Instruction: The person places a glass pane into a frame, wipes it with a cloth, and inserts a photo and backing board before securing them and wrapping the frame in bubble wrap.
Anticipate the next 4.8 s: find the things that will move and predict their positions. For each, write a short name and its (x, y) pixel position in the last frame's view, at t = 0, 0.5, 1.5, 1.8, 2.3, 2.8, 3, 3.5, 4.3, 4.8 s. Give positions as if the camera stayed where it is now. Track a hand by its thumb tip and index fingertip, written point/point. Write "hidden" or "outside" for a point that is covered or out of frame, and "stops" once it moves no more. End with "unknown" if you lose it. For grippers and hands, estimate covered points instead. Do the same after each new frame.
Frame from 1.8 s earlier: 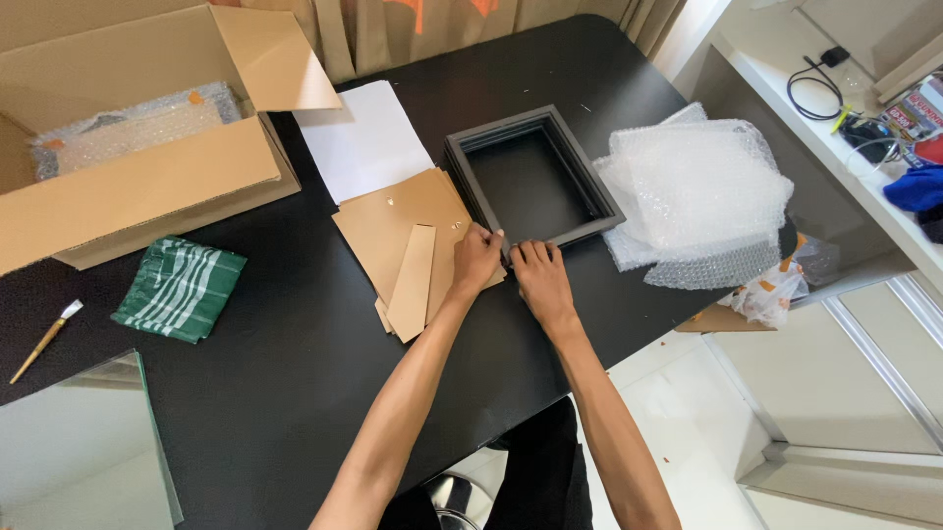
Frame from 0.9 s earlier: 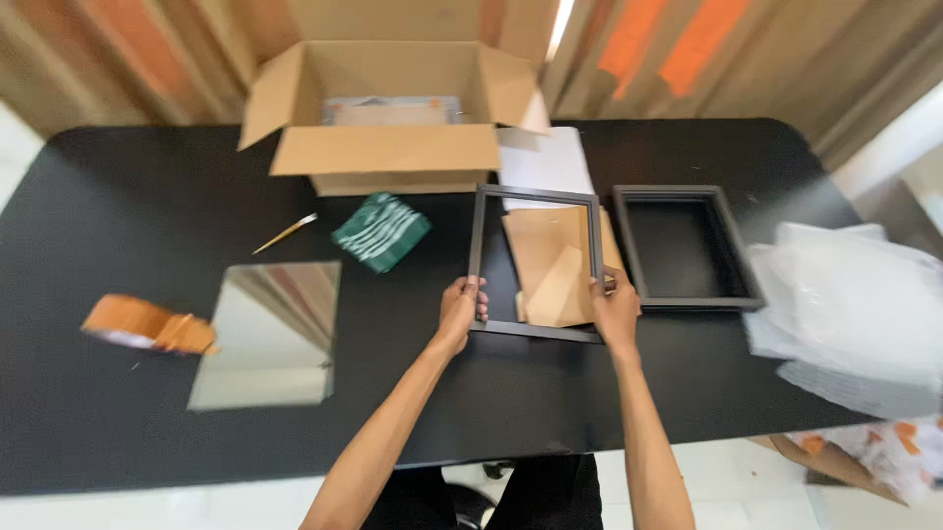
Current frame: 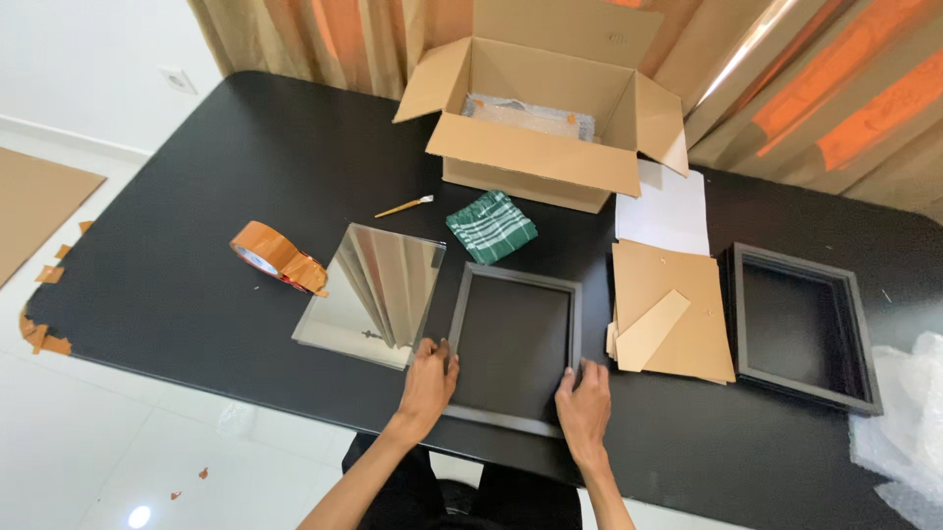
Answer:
dark gray picture frame: (513, 350) (515, 330) stops
clear glass pane: (373, 293) (373, 293) (373, 293) (373, 293) (373, 293) (380, 293) (381, 295) (383, 296) (388, 295) (447, 303)
left hand: (455, 359)/(448, 346) (456, 337)/(451, 330) (457, 343)/(451, 330) (424, 331)/(423, 311) (327, 301)/(328, 290) (335, 296)/(332, 279) (338, 300)/(334, 285) (338, 301)/(339, 289) (336, 300)/(336, 292) (376, 297)/(373, 286)
right hand: (571, 370)/(582, 362) (573, 352)/(579, 344) (571, 360)/(580, 352) (557, 350)/(575, 338) (408, 334)/(411, 326) (407, 309)/(421, 299) (410, 302)/(423, 289) (417, 301)/(434, 286) (416, 286)/(424, 282) (494, 299)/(496, 287)

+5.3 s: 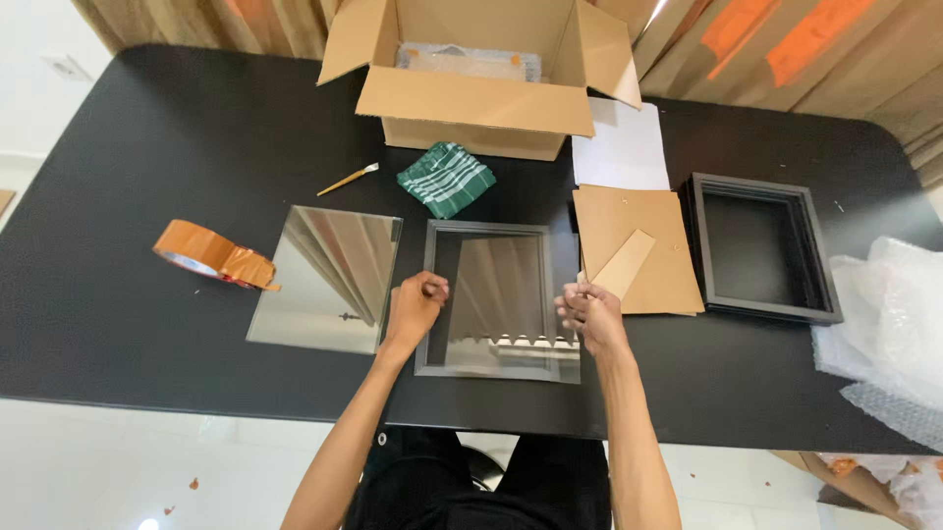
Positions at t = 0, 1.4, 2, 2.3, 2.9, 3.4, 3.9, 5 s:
clear glass pane: (511, 306) (488, 300) stops
left hand: (447, 292)/(448, 285) (431, 284)/(426, 269) (432, 283)/(428, 268) (432, 284)/(429, 269) (431, 284)/(427, 270) (440, 290)/(428, 271) (439, 291)/(430, 273) (429, 191)/(408, 176)
right hand: (567, 294)/(569, 287) (532, 290)/(535, 289) (530, 284)/(549, 289) (529, 286)/(548, 290) (515, 321)/(549, 298) (516, 305)/(549, 301) (517, 311)/(547, 302) (472, 194)/(481, 183)

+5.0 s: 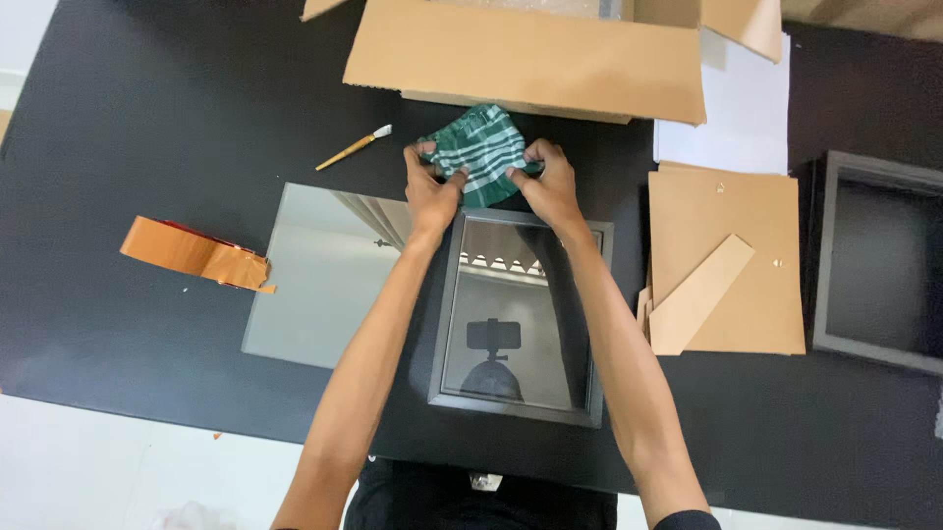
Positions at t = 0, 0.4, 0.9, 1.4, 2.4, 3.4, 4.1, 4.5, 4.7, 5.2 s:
green checked cloth: (480, 155) (514, 184) (574, 224) (593, 223) (610, 263) (475, 328) (468, 267) (468, 288) (473, 243) (480, 242)
left hand: (457, 169)/(429, 148) (478, 174)/(444, 143) (513, 250)/(490, 209) (436, 289)/(449, 260) (441, 293)/(458, 260) (443, 288)/(454, 257) (441, 288)/(450, 264) (440, 293)/(454, 254) (443, 289)/(459, 260) (461, 288)/(464, 262)
right hand: (512, 170)/(525, 156) (579, 170)/(573, 177) (592, 202)/(548, 210) (606, 242)/(627, 188) (606, 273)/(601, 266) (490, 350)/(462, 312) (485, 284)/(474, 253) (486, 300)/(470, 276) (485, 261)/(474, 230) (483, 262)/(483, 230)

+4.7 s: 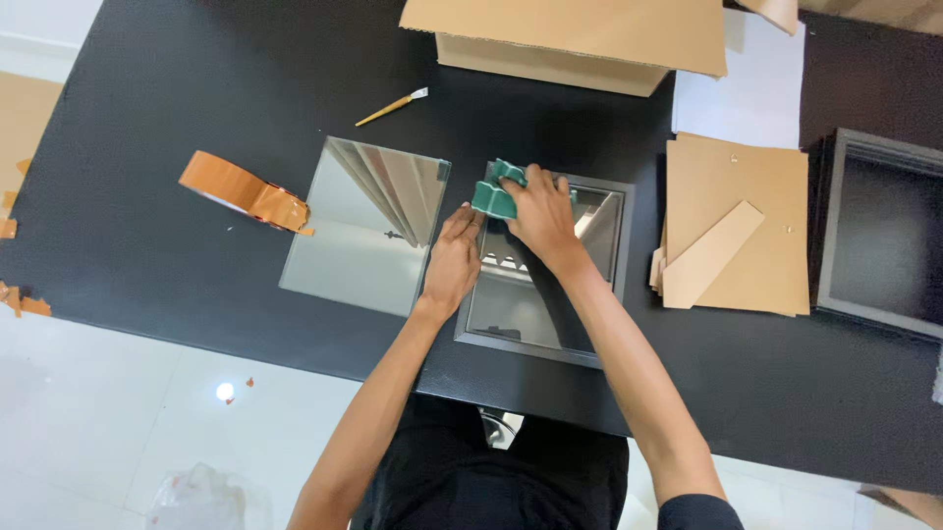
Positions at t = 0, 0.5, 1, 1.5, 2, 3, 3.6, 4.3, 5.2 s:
green checked cloth: (504, 193) (508, 191) (617, 195) (539, 186) (612, 201) (610, 284) (583, 347) (552, 336) (516, 182)
left hand: (471, 239)/(488, 213) (490, 235)/(494, 212) (490, 235)/(500, 210) (489, 234)/(499, 208) (488, 235)/(498, 211) (486, 237)/(496, 211) (485, 236)/(495, 211) (486, 231)/(494, 206) (475, 234)/(491, 199)
right hand: (511, 217)/(503, 187) (510, 216)/(512, 186) (605, 213)/(618, 195) (542, 209)/(551, 186) (603, 223)/(620, 202) (606, 308)/(617, 282) (586, 374)/(583, 347) (559, 367)/(545, 340) (516, 208)/(515, 183)

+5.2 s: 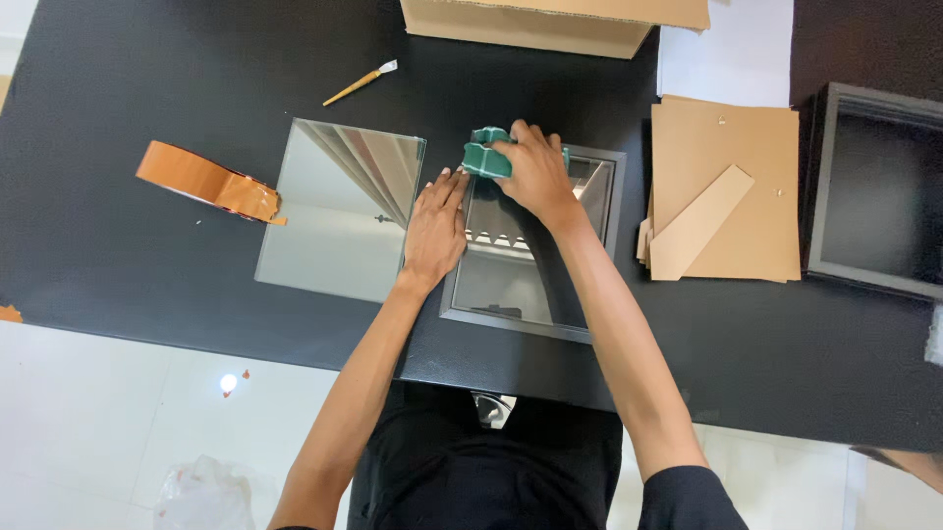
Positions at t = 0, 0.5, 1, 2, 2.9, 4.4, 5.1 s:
green checked cloth: (495, 155) (488, 243) (495, 215) (529, 211) (581, 193) (597, 174) (569, 287)
right hand: (497, 182)/(494, 156) (501, 264)/(488, 237) (509, 241)/(502, 214) (545, 248)/(530, 218) (585, 226)/(583, 188) (586, 196)/(601, 177) (557, 298)/(566, 289)

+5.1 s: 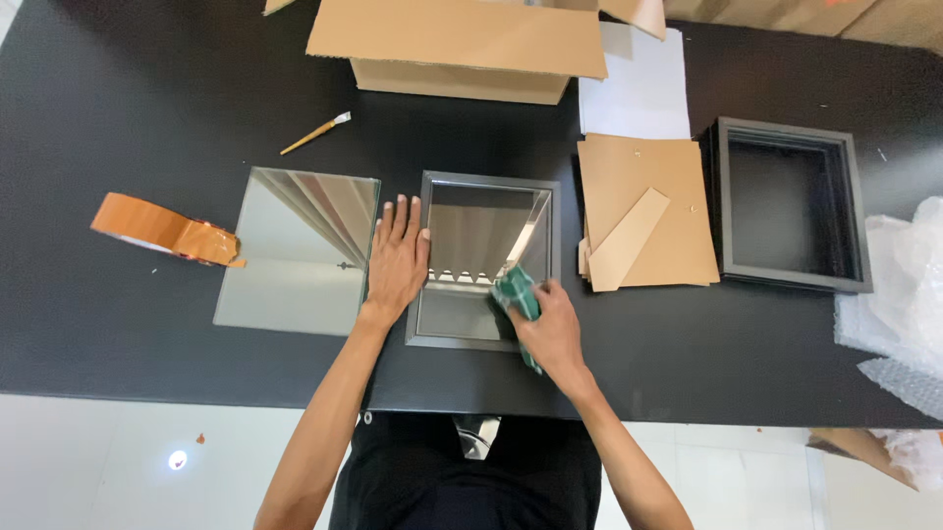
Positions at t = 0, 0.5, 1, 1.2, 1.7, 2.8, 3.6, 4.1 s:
green checked cloth: (520, 303) (489, 229) (514, 247) (536, 259) (524, 337) (549, 251) (488, 310) (467, 332)
left hand: (428, 234)/(425, 204) (486, 240)/(481, 217) (512, 281)/(509, 242) (442, 254)/(445, 236) (423, 258)/(433, 221) (413, 256)/(426, 221) (412, 263)/(429, 224) (415, 270)/(426, 230)
right hand: (510, 314)/(517, 306) (505, 225)/(511, 208) (514, 236)/(519, 203) (556, 268)/(527, 236) (548, 349)/(515, 331) (551, 245)/(547, 217) (496, 319)/(466, 289) (462, 324)/(437, 303)

